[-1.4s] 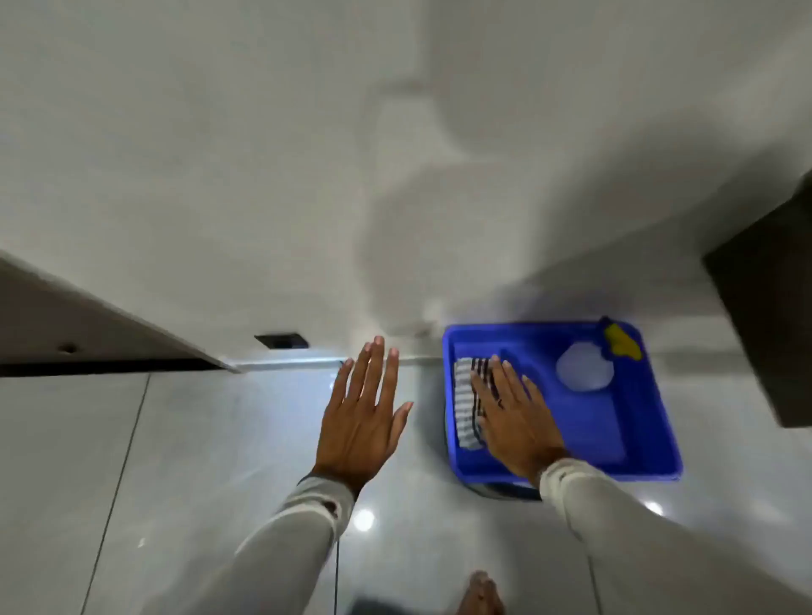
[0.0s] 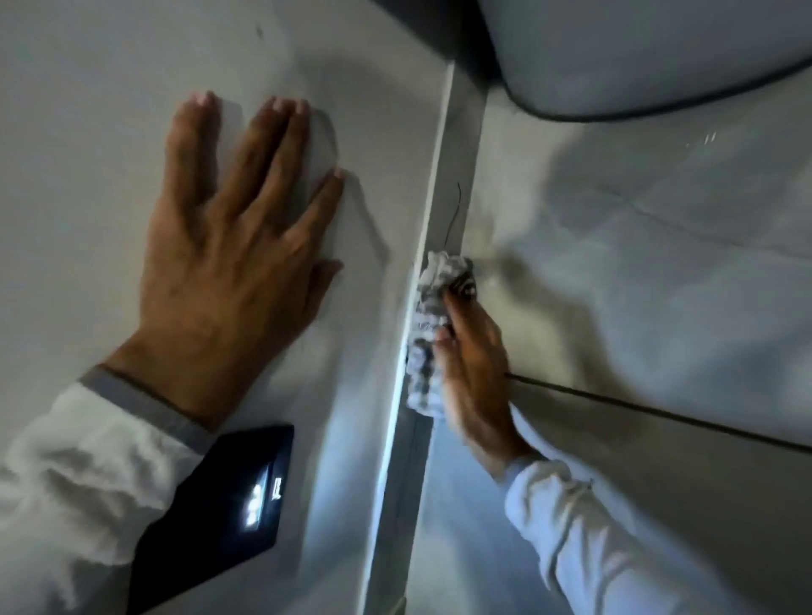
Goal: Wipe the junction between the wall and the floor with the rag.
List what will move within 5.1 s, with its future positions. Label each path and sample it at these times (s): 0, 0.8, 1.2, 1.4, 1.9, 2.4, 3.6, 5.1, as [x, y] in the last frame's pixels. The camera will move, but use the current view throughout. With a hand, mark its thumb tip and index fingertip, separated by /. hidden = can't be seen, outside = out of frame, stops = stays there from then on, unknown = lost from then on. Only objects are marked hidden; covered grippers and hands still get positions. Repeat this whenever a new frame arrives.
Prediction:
black and white striped rag: [435, 330] [456, 213] [427, 371] [448, 257] [435, 303] [401, 466] [398, 554] [387, 581]
left hand: [329, 242]/[321, 154] [333, 239]/[326, 146] [338, 241]/[338, 153] [340, 245]/[340, 157] [325, 325]/[330, 248] [340, 445]/[358, 371] [297, 521]/[230, 390] [236, 564]/[182, 463]
right hand: [444, 322]/[443, 288] [434, 188]/[458, 160] [411, 363]/[436, 313] [438, 234]/[455, 200] [426, 292]/[453, 253] [372, 500]/[400, 451] outside/[408, 491] [327, 601]/[397, 515]

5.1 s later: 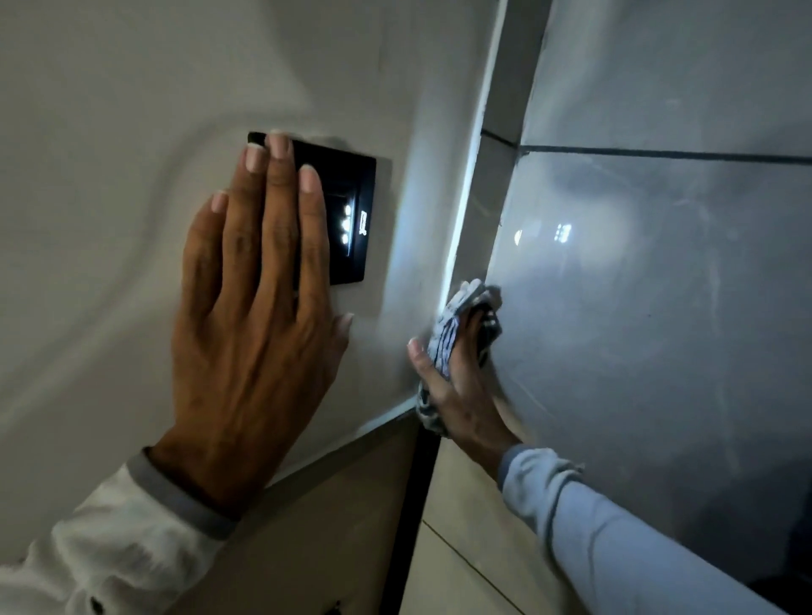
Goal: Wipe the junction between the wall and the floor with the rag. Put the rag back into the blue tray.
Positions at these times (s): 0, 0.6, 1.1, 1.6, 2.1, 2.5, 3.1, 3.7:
black and white striped rag: [454, 345] [456, 343] [449, 374] [450, 371] [486, 185] [487, 211] [492, 160] hidden
left hand: [332, 285]/[277, 154] [340, 280]/[265, 135] [348, 288]/[289, 137] [343, 251]/[240, 77] [371, 244]/[237, 66] [373, 263]/[289, 78] [365, 39]/outside unknown
right hand: [405, 348]/[461, 300] [403, 366]/[464, 302] [391, 422]/[447, 336] [398, 430]/[459, 338] [434, 192]/[503, 144] [433, 203]/[496, 151] [467, 166]/[496, 115] unknown

